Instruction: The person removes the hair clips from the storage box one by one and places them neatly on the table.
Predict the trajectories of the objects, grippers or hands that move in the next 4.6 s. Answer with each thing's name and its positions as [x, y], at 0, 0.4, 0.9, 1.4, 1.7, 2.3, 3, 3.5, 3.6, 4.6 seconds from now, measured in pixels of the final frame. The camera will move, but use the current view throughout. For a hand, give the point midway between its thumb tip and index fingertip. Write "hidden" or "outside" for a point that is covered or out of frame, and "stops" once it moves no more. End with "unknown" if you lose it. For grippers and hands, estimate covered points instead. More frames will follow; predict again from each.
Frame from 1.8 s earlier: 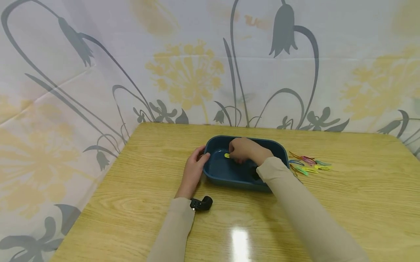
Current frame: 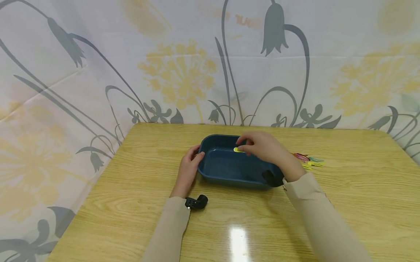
yellow hair clip: [238, 150] [243, 152] [252, 153] [255, 151] [259, 155] [267, 156] [287, 158] [294, 160] [295, 161] [302, 166]
right hand: [239, 147] [245, 149] [253, 150] [259, 153] [263, 155] [272, 156] [287, 155] [295, 159] [295, 160] [302, 166]

